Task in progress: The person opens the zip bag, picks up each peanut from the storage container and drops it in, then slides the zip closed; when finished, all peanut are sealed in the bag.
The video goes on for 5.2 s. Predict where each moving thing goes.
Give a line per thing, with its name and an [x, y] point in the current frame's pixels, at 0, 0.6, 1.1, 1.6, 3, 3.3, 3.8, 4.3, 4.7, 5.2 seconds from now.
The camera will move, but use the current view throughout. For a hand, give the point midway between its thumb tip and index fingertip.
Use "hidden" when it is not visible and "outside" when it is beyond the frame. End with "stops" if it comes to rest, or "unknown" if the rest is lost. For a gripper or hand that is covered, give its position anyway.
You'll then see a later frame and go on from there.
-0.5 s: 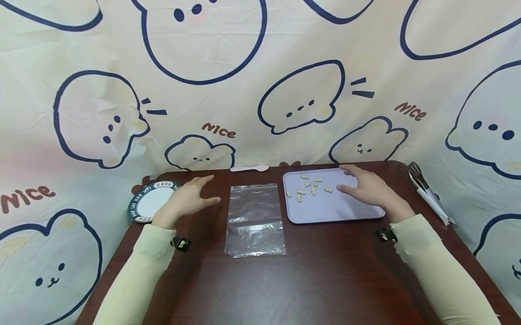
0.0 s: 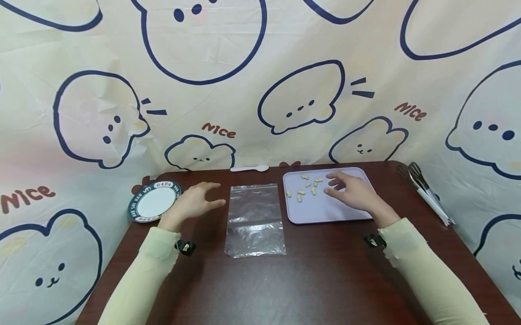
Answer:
clear plastic zip bag: [255, 220] [255, 220] [255, 220] [255, 220] [250, 228] [246, 231] [244, 232] [243, 240] [240, 234] [239, 233]
left hand: [217, 193] [224, 200] [231, 207] [234, 214] [227, 219] [223, 214] [220, 214] [224, 210] [222, 203] [225, 205]
right hand: [320, 183] [302, 195] [291, 204] [285, 210] [274, 220] stops

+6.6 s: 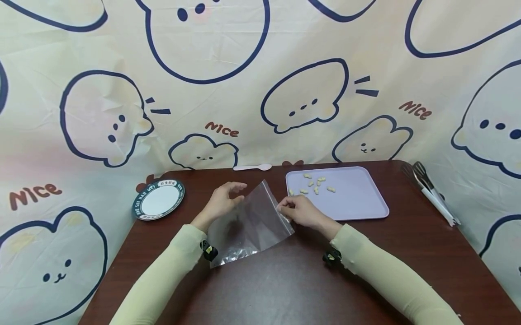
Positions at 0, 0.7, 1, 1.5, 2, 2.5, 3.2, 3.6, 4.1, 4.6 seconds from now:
clear plastic zip bag: [249, 226] [254, 215] [253, 214] [252, 212] [252, 208] [253, 207] [254, 208] stops
left hand: [240, 192] [264, 207] [269, 210] [271, 214] [270, 214] [267, 212] [266, 210] [268, 215] stops

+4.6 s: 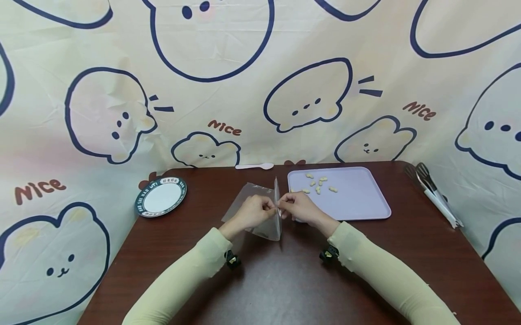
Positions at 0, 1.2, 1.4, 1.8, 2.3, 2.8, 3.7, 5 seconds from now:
left hand: [271, 212] [266, 211] [260, 208] [260, 203] [254, 198] [246, 196] [261, 203] [275, 209]
right hand: [272, 206] [273, 206] [279, 204] [280, 206] [284, 207] [290, 209] [286, 208] [282, 206]

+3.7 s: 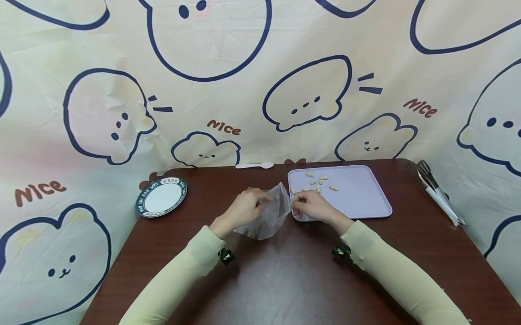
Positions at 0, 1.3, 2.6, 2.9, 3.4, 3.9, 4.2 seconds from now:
left hand: [261, 202] [274, 209] stops
right hand: [286, 207] [281, 205] [278, 210] [278, 207] [278, 204] [275, 210] [278, 211]

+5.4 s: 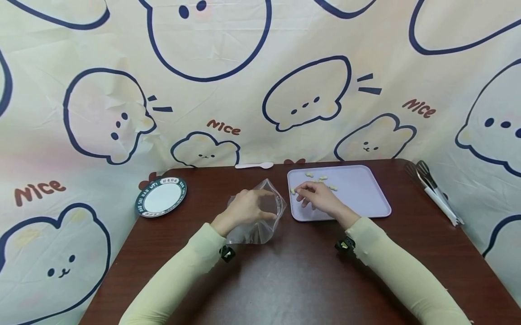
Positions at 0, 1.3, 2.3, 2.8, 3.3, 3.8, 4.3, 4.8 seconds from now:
peanut in shell: hidden hidden hidden [303, 196] [304, 195] [303, 194] [298, 195] [287, 198]
right hand: [291, 191] [278, 201] [286, 194] [305, 192] [302, 197] [300, 197] [294, 196] [283, 200]

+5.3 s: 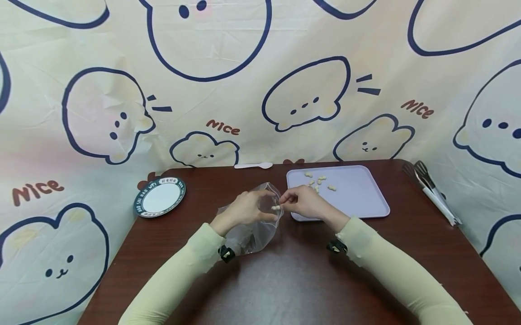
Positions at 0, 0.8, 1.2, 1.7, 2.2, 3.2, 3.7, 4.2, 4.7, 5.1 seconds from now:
peanut in shell: [276, 208] hidden hidden [254, 246] [245, 244] [248, 245] stops
peanut in shell: [304, 190] [304, 190] [304, 190] [304, 190] [304, 190] [304, 190] [304, 191] [301, 192] [295, 191] [287, 195]
left hand: [271, 206] [265, 198] [266, 195] [271, 199] [270, 203] [275, 210] [275, 208] stops
right hand: [276, 206] [288, 199] [294, 198] [296, 198] [300, 197] [302, 191] [300, 193] [298, 193] [292, 193] [284, 197]

